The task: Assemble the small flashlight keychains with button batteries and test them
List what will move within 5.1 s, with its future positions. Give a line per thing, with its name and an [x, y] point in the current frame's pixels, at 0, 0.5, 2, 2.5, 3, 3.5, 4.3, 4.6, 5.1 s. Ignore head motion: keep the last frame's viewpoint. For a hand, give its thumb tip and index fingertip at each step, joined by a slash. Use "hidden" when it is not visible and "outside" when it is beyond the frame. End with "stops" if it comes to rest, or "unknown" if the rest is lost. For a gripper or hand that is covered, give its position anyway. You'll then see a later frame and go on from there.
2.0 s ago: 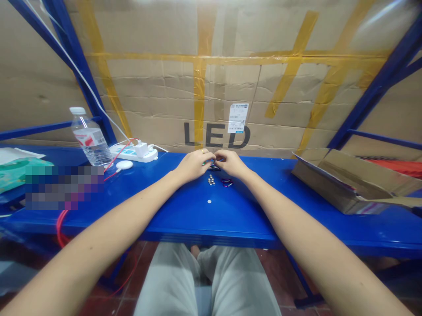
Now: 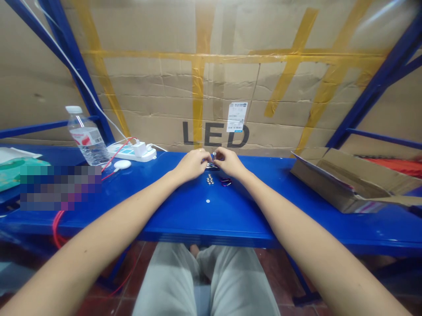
left hand: [205, 161]/[212, 163] [206, 174]/[208, 176] [208, 173]/[214, 175] [204, 171]/[209, 176] [206, 176]/[209, 178] [203, 174]/[206, 178] [200, 183]/[204, 183] [206, 165]/[210, 166] [210, 162]/[214, 159]
right hand: [215, 161]/[215, 159] [217, 164]/[213, 163] [215, 164]/[215, 161] [214, 166]/[214, 162] [214, 166]/[214, 162] [214, 166]/[214, 163] [214, 166]/[214, 163] [213, 166]/[212, 163] [207, 165]/[211, 163]

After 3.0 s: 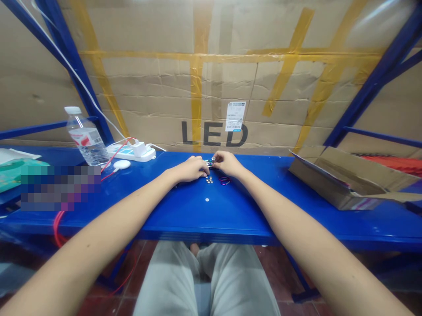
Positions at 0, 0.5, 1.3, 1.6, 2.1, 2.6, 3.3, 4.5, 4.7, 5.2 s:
small blue flashlight body: [213, 159] [212, 159] [213, 159] [211, 160] [211, 158] [197, 149] [202, 152] [209, 158] stops
left hand: [206, 175]/[209, 177] [203, 173]/[206, 177] [200, 182]/[203, 182] [206, 164]/[210, 165] [209, 161]/[213, 158] [198, 148]/[198, 146] [202, 153]/[203, 151] [207, 161]/[208, 163] stops
right hand: [213, 165]/[213, 162] [213, 165]/[213, 162] [213, 165]/[213, 162] [212, 165]/[211, 163] [206, 164]/[211, 162] [204, 168]/[201, 167] [211, 156]/[209, 157] [213, 161]/[214, 168] [212, 163]/[216, 168] [210, 162]/[218, 167]

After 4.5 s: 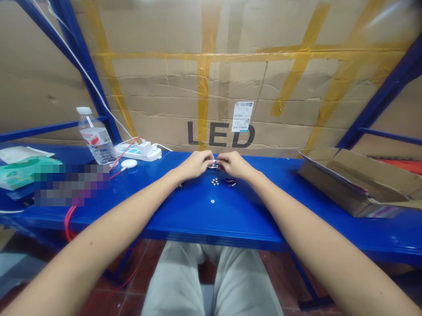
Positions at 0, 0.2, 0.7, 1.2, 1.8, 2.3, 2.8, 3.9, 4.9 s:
small blue flashlight body: [215, 159] [216, 160] [218, 161] [218, 161] [206, 159] [210, 159] [212, 157] [213, 155] [216, 155]
flashlight end cap with keychain clip: hidden hidden hidden hidden [234, 166] [226, 163] [218, 160] stops
right hand: [219, 162]/[219, 169] [217, 163]/[222, 169] [216, 163]/[224, 168] [218, 164]/[225, 168] [236, 171]/[237, 170] [228, 162]/[229, 162] [218, 163]/[215, 166] [218, 154]/[221, 154] [221, 156]/[219, 158]

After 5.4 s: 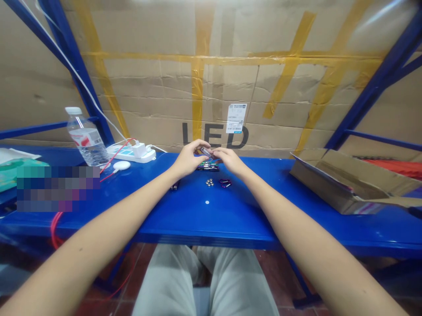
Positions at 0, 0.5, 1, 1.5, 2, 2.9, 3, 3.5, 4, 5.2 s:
left hand: [209, 157]/[210, 147] [205, 146]/[214, 140] [189, 133]/[209, 141] [187, 135]/[205, 146] [188, 134]/[205, 146] [187, 133]/[207, 145] stops
right hand: [213, 154]/[211, 156] [211, 158]/[212, 160] [206, 163]/[205, 166] [207, 161]/[209, 165] [208, 162]/[208, 165] [209, 160]/[205, 162] stops

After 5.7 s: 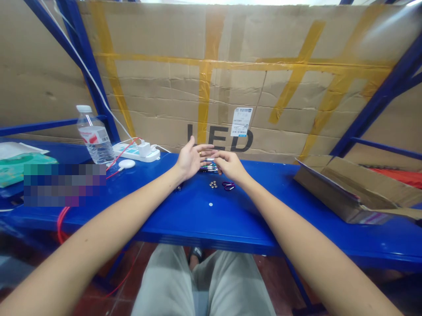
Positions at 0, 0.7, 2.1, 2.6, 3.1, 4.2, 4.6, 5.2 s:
small blue flashlight body: [211, 157] [211, 167] [204, 173] [204, 173] hidden hidden hidden hidden
small purple flashlight body: hidden [179, 186] hidden [189, 182] [204, 185] [219, 157] [224, 157] [223, 157]
left hand: [195, 134]/[214, 148] [209, 168]/[209, 165] [178, 193]/[187, 178] [188, 196]/[194, 180] [207, 175]/[202, 178] [188, 182]/[195, 181] [199, 179]/[204, 179] [204, 180]/[206, 176]
right hand: [215, 160]/[212, 162] [219, 168]/[219, 164] [226, 165]/[224, 167] [225, 165]/[222, 167] [224, 164]/[221, 166] [217, 161]/[213, 159] [223, 161]/[221, 158] [223, 162]/[222, 160]

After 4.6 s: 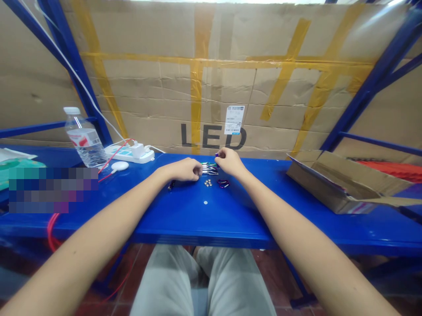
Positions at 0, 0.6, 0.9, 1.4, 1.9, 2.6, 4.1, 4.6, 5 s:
small purple flashlight body: [218, 155] [217, 155] [217, 155] [216, 157] [215, 158] [215, 157] [210, 156] [210, 159] [210, 160]
left hand: [194, 178]/[199, 178] [199, 179]/[201, 175] [205, 179]/[209, 180] [206, 182]/[209, 184] [205, 180]/[208, 183] [201, 178]/[203, 182] [205, 158]/[207, 158] [200, 176]/[203, 178] [205, 180]/[202, 184]

